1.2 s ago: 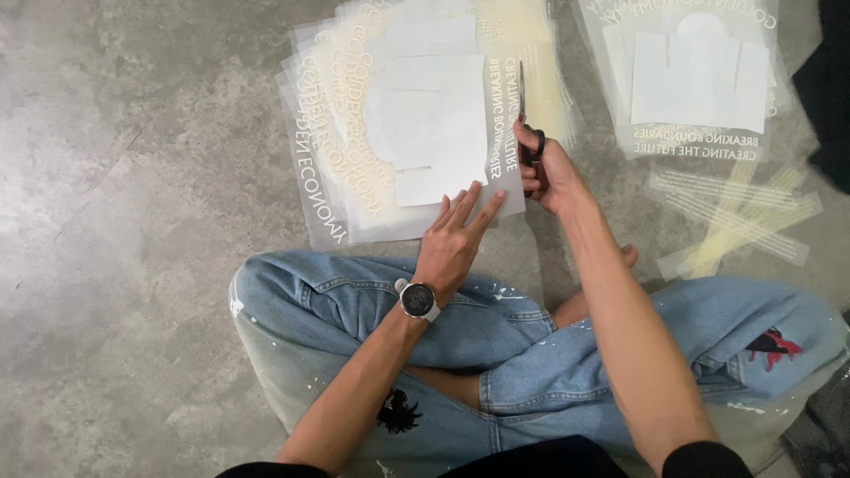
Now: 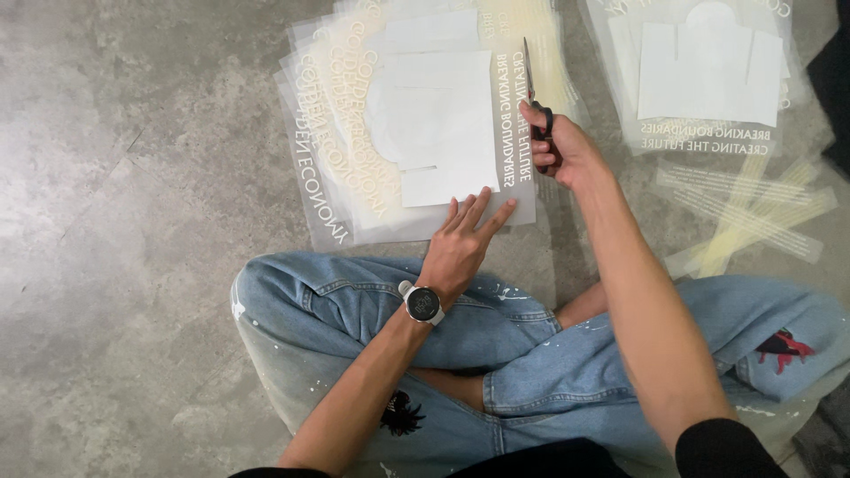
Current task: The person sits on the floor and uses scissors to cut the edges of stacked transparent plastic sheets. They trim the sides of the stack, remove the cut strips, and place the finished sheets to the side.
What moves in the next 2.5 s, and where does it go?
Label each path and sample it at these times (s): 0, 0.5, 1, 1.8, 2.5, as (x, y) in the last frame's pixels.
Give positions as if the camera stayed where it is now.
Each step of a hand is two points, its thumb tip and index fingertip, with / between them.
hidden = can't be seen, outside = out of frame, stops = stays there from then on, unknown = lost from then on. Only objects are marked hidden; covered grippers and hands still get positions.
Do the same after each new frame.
black-handled scissors: (534, 104) (532, 98) (553, 93) (620, 145) (788, 226)
narrow clear plastic strip: hidden hidden (569, 93) (602, 125) (814, 202)
left hand: (483, 228)/(516, 199) (486, 227)/(517, 199) (487, 227)/(510, 192) (495, 228)/(498, 189) (490, 234)/(495, 193)
right hand: (513, 95)/(527, 124) (510, 96)/(530, 124) (528, 98)/(542, 122) (589, 163)/(613, 169) (742, 206)/(755, 235)

